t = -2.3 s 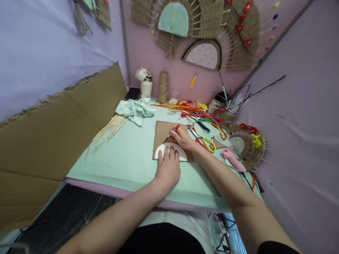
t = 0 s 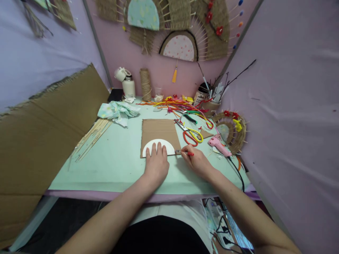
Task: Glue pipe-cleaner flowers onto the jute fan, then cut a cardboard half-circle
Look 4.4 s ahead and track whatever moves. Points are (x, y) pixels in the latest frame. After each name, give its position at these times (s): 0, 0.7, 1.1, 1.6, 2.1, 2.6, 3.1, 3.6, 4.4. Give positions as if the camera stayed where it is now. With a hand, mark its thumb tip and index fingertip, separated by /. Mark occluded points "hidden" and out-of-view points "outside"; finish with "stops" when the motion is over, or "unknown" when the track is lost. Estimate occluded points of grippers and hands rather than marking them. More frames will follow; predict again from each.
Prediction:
red pen: (185, 154) (192, 149) (195, 128) (195, 118) hidden hidden hidden (191, 129) (191, 129)
white half-circle template: (158, 147) (158, 147) (156, 158) (164, 176) (140, 118) (125, 130) (110, 130) stops
brown cardboard sheet: (160, 137) (160, 137) (160, 137) (160, 137) (160, 137) (160, 137) (160, 137) (162, 135) (138, 93)
scissors with red and yellow handles: (189, 133) (189, 133) (189, 133) (189, 133) (189, 133) (189, 133) (186, 133) (179, 132) (181, 119)
left hand: (163, 159)/(164, 146) (163, 159)/(164, 146) (162, 170)/(162, 157) (166, 185)/(173, 176) (135, 124)/(141, 118) (132, 133)/(133, 124) (145, 132)/(145, 128) (148, 135)/(148, 132) (120, 100)/(126, 98)
right hand: (182, 152)/(181, 154) (189, 148)/(188, 150) (190, 125)/(188, 127) (193, 116)/(191, 117) (195, 124)/(194, 120) (191, 130)/(193, 130) (192, 137)/(193, 138) (180, 135)/(183, 137) (175, 117)/(175, 118)

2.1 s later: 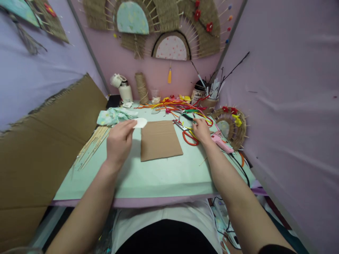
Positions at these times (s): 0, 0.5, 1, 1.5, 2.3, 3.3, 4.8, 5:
white half-circle template: (136, 123) (123, 136) (104, 139) stops
brown cardboard sheet: (160, 140) (160, 140) (160, 140) (161, 137) (131, 97) (130, 98) (146, 98) (141, 98)
scissors with red and yellow handles: (187, 133) (187, 133) (185, 133) (177, 133) (174, 119) (171, 126) (165, 131) (162, 134)
left hand: (132, 129)/(138, 123) (131, 138)/(131, 129) (143, 136)/(143, 132) (147, 138)/(147, 135) (116, 107)/(121, 104) (115, 107)/(120, 106) (138, 115)/(141, 113) (134, 114)/(135, 110)
right hand: (194, 123)/(193, 119) (190, 130)/(192, 129) (191, 137)/(192, 137) (179, 135)/(182, 138) (171, 119)/(172, 119) (170, 125)/(170, 125) (166, 130)/(170, 136) (163, 133)/(165, 135)

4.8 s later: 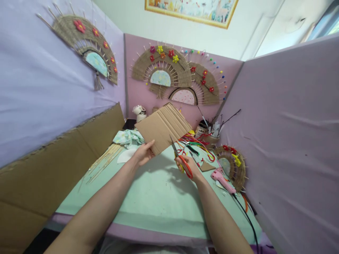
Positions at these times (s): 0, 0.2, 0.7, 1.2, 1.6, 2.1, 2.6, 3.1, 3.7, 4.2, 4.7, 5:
brown cardboard sheet: (163, 128) (159, 128) (160, 130) (161, 130) (160, 130) (161, 131) (161, 132) (163, 134) (164, 137) (164, 136) stops
scissors with red and yellow handles: (179, 158) (176, 160) (174, 162) (173, 162) (172, 163) (172, 163) (172, 162) (172, 164) (173, 165) (173, 164) (172, 164) (170, 162)
right hand: (176, 157)/(178, 164) (173, 160)/(173, 162) (171, 162)/(170, 164) (170, 162)/(169, 163) (170, 163)/(169, 164) (169, 163)/(170, 167) (167, 164)/(172, 169) (167, 161)/(169, 168) (168, 160)/(167, 168) (167, 161)/(171, 170) (168, 161)/(167, 169) (168, 159)/(167, 168)

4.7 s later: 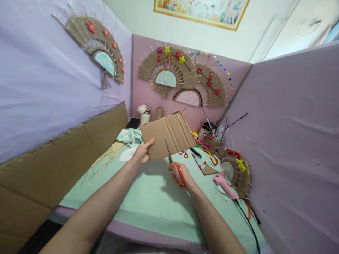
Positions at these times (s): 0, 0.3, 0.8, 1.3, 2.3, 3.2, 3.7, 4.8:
brown cardboard sheet: (166, 136) (165, 135) (163, 144) (171, 190) (158, 123) (167, 128) (166, 128) (167, 130)
scissors with red and yellow handles: (174, 164) (172, 163) (193, 157) (187, 159) (186, 157) (178, 163) stops
left hand: (155, 139)/(156, 138) (153, 138)/(154, 138) (148, 140)/(150, 139) (161, 162)/(162, 164) (152, 137)/(151, 132) (157, 140)/(156, 137) stops
right hand: (170, 161)/(169, 170) (171, 159)/(168, 169) (186, 152)/(187, 160) (182, 166)/(181, 162) (179, 156)/(181, 160) (172, 162)/(175, 167) (172, 162)/(176, 168) (174, 160)/(178, 169)

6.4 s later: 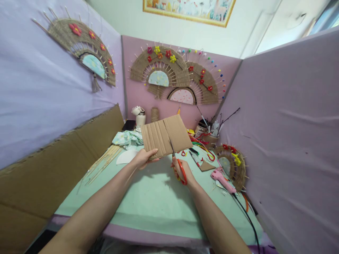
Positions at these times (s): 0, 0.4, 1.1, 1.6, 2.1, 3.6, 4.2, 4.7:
brown cardboard sheet: (166, 135) (170, 139) (180, 136) hidden hidden hidden (183, 146) (193, 139)
creased cardboard offcut: hidden hidden (161, 145) (163, 142) (163, 143) (152, 140) (166, 146) (162, 149)
scissors with red and yellow handles: (177, 162) (179, 164) (181, 164) (182, 162) (182, 164) (189, 155) (190, 157) (204, 154)
left hand: (159, 150)/(158, 147) (163, 153)/(162, 151) (164, 155)/(165, 154) (163, 152)/(164, 150) (163, 152)/(164, 150) (154, 146)/(153, 144) (163, 154)/(164, 153) (163, 152)/(163, 150)
right hand: (173, 156)/(171, 166) (174, 156)/(174, 167) (176, 154)/(176, 166) (184, 150)/(179, 166) (177, 152)/(176, 164) (179, 152)/(184, 157) (183, 151)/(186, 150) (194, 147)/(196, 146)

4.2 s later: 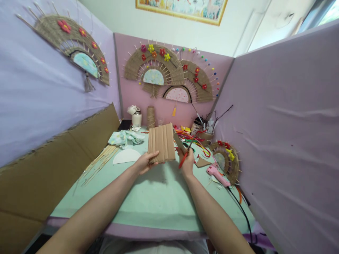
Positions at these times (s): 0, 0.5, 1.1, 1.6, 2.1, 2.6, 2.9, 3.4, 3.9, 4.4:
brown cardboard sheet: (180, 143) (188, 136) (159, 146) (164, 161) (162, 145) (152, 142) (148, 140) (140, 137) (145, 140) (146, 141)
creased cardboard offcut: (162, 144) (159, 147) (161, 150) (163, 153) stops
scissors with red and yellow handles: (186, 154) (200, 151) (164, 158) (191, 149) (192, 151) (182, 153) (175, 158) (166, 161) stops
left hand: (160, 152)/(161, 151) (160, 150)/(159, 149) (160, 154)/(161, 150) (155, 161)/(158, 159) (163, 154)/(167, 154) (155, 146)/(159, 146) (152, 144)/(155, 144) (145, 140)/(147, 139) (150, 143)/(152, 142) (151, 144)/(153, 143)
right hand: (179, 149)/(182, 147) (190, 144)/(192, 143) (168, 164)/(165, 155) (180, 148)/(186, 151) (180, 148)/(186, 151) (175, 149)/(173, 156) (169, 155)/(167, 160) (162, 162)/(161, 163) stops

